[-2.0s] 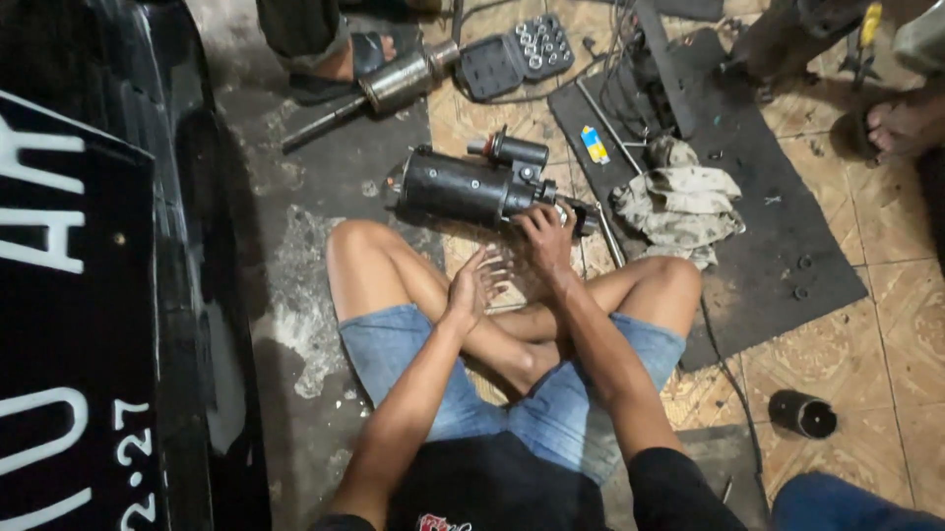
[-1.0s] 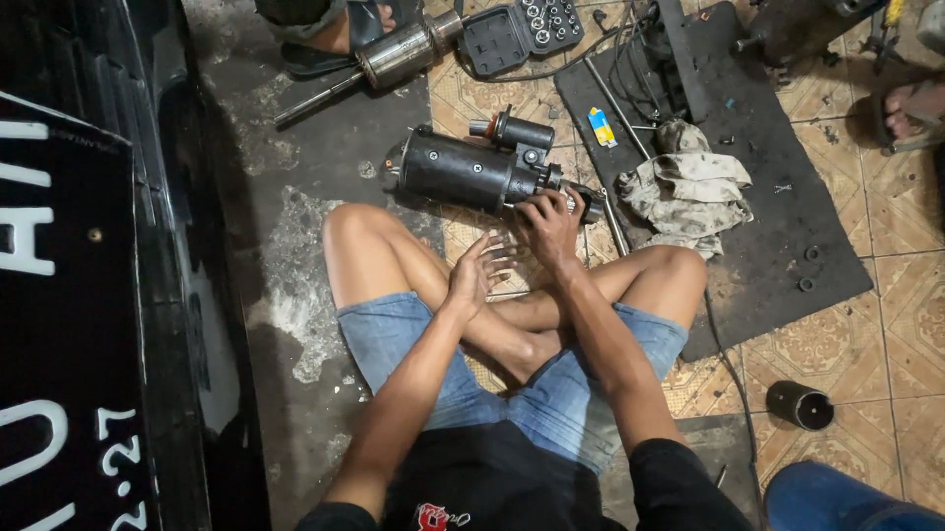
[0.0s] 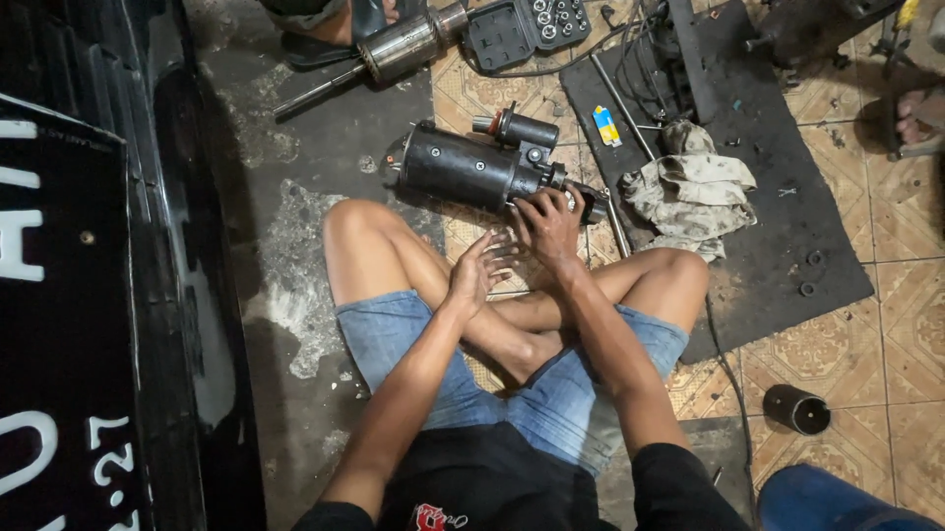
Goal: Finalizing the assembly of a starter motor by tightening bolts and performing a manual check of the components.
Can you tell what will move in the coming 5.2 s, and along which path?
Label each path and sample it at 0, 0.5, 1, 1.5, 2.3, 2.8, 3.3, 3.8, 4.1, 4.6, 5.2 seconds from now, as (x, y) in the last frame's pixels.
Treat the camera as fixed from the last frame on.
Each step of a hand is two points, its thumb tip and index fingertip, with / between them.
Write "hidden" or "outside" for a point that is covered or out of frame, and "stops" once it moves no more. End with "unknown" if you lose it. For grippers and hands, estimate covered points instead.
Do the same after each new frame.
left hand: (487, 235)/(504, 237) (488, 235)/(505, 238) (490, 233)/(507, 235) (491, 233)/(507, 236) (491, 233)/(507, 236) (490, 235)/(507, 237) (494, 240)/(506, 235) (495, 252)/(504, 240) stops

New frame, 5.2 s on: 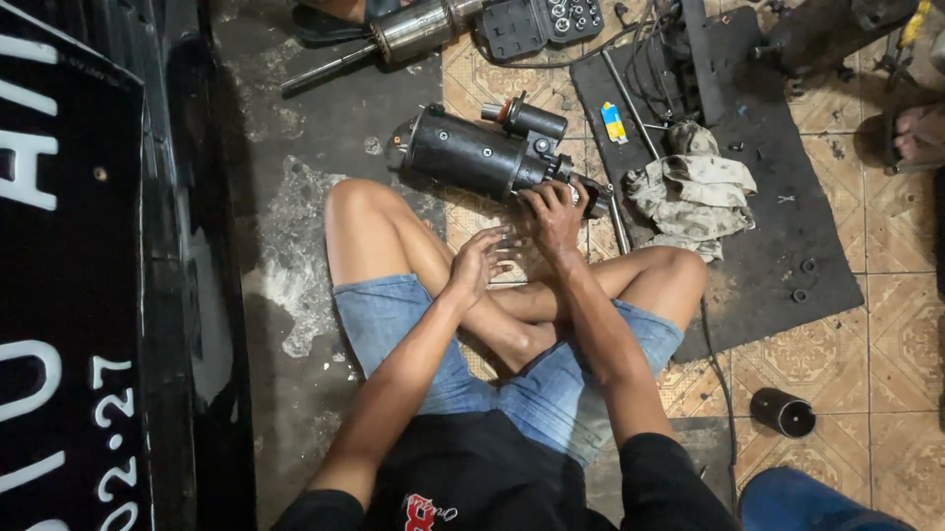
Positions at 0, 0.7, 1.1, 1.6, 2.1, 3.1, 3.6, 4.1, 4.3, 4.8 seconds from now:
left hand: (499, 237)/(506, 228) (500, 237)/(506, 228) (500, 237)/(505, 229) (500, 236)/(506, 228) (499, 235)/(507, 227) (518, 199)/(518, 206) (533, 181)/(526, 189) (527, 186)/(522, 197) stops
right hand: (522, 203)/(521, 192) (521, 197)/(520, 191) (522, 198)/(522, 192) (524, 204)/(522, 190) (525, 188)/(527, 186) (559, 192)/(568, 180) (583, 191)/(590, 181) (586, 183)/(594, 175) (586, 187)/(591, 178) (578, 191)/(584, 182)

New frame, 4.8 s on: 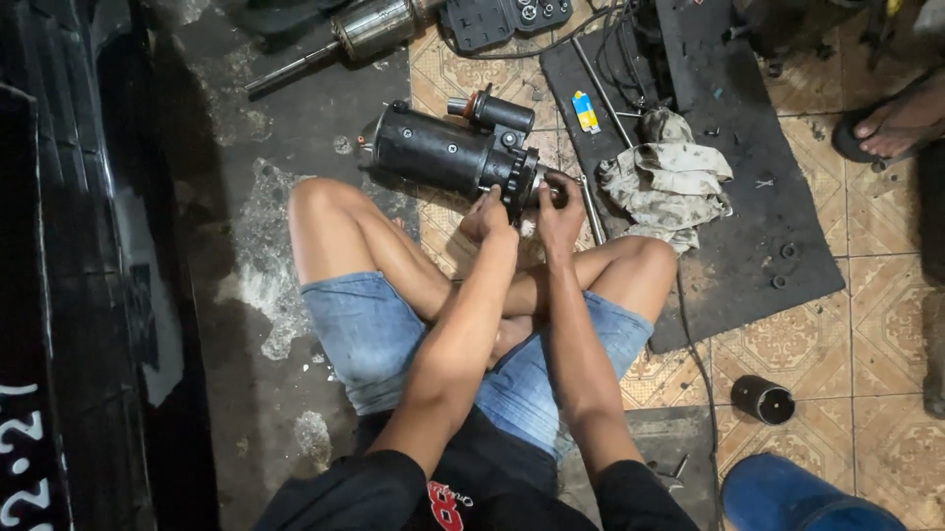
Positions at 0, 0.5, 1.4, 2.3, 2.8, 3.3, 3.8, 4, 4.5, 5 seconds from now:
left hand: (494, 183)/(486, 193) (488, 184)/(487, 194) (505, 193)/(500, 208) (502, 197)/(498, 211) (497, 197)/(494, 203) (487, 193)/(484, 202) (498, 188)/(490, 202) (491, 191)/(488, 203) (488, 204)/(496, 200) (501, 195)/(501, 195)
right hand: (541, 184)/(547, 174) (543, 185)/(547, 175) (503, 212)/(507, 193) (503, 204)/(505, 199) (501, 206)/(513, 196) (500, 204)/(513, 191) (496, 203)/(498, 194) (494, 205)/(499, 197) (499, 200)/(504, 194) (500, 198)/(499, 194)

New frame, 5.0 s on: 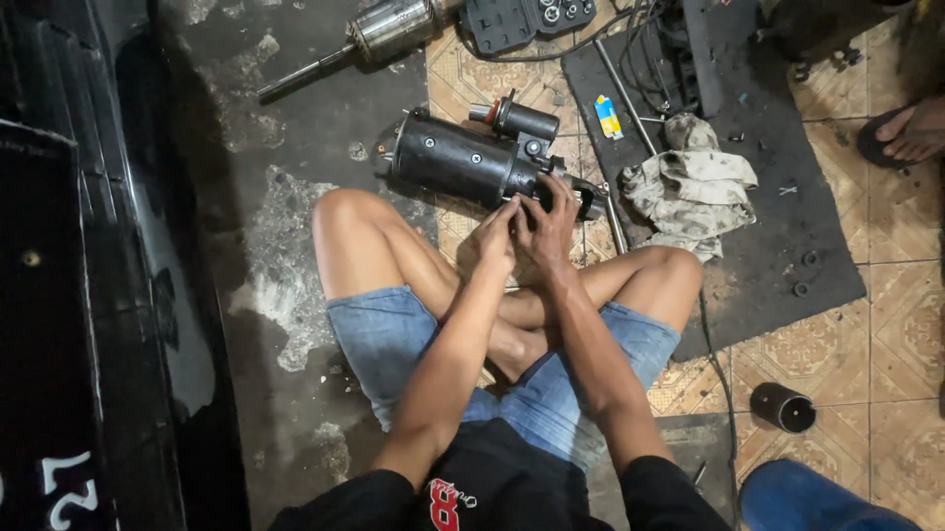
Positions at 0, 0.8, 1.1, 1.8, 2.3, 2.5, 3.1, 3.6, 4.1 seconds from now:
left hand: (515, 198)/(515, 198) (508, 194)/(489, 216) (507, 190)/(492, 221) (465, 217)/(487, 224) (479, 221)/(497, 226) (482, 223)/(498, 227) stops
right hand: (517, 204)/(516, 200) (546, 196)/(544, 181) (543, 195)/(541, 180) (512, 210)/(511, 198) (515, 209)/(511, 195) (517, 208)/(513, 194) (509, 204)/(508, 194) stops

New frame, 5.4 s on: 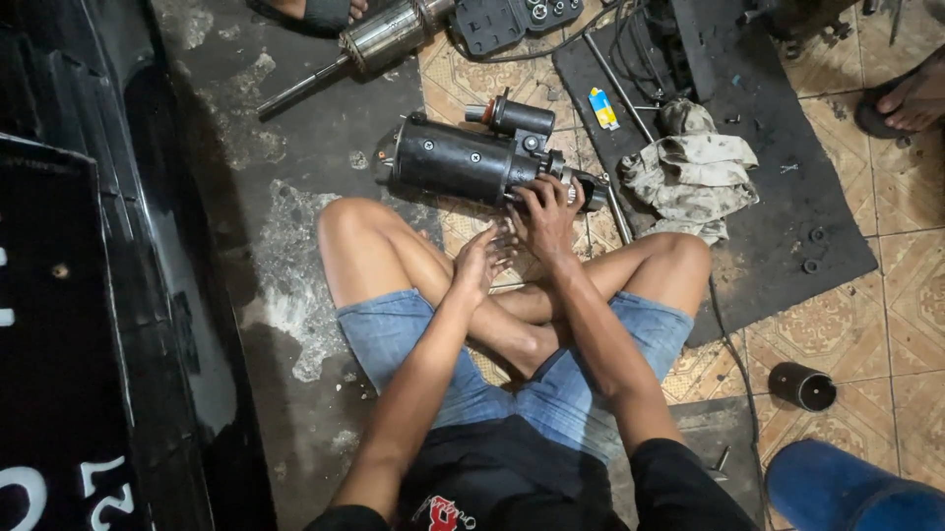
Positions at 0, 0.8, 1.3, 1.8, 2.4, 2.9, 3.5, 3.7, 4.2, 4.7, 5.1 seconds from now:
left hand: (494, 225)/(502, 228) (496, 224)/(503, 228) (496, 224)/(504, 228) (495, 223)/(504, 227) (498, 209)/(499, 216) (511, 200)/(509, 199) (515, 193)/(508, 200) stops
right hand: (510, 204)/(515, 188) (518, 201)/(516, 191) (511, 200)/(513, 190) (518, 200)/(514, 194) (517, 182)/(522, 182) (697, 70)/(731, 50) (649, 108)/(662, 100) (629, 135)/(644, 127) (638, 134)/(649, 126) (636, 133)/(646, 127) (638, 126)/(649, 119)

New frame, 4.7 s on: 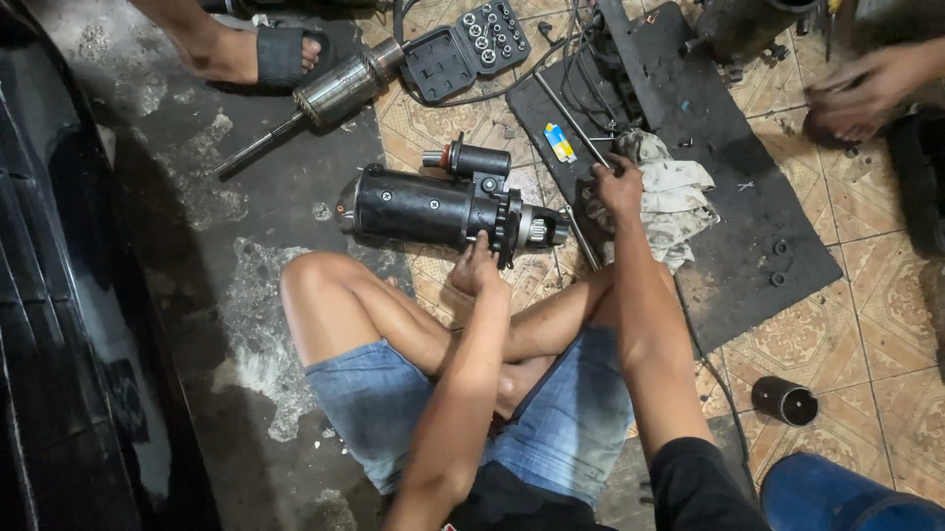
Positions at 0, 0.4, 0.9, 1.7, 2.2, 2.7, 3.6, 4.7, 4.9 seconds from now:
left hand: (482, 235)/(475, 245) (485, 236)/(475, 244) (485, 230)/(477, 240) (485, 230)/(479, 241) (486, 235)/(479, 240) (483, 229)/(478, 245) (483, 234)/(484, 240) (481, 228)/(488, 235) (490, 224)/(493, 232)
right hand: (596, 168)/(605, 160) (597, 161)/(607, 152) (594, 166)/(604, 156) (584, 175)/(593, 164) (582, 182)/(590, 171) (584, 181)/(591, 172) (584, 184)/(589, 176) (581, 188)/(585, 179) (579, 190)/(582, 183)

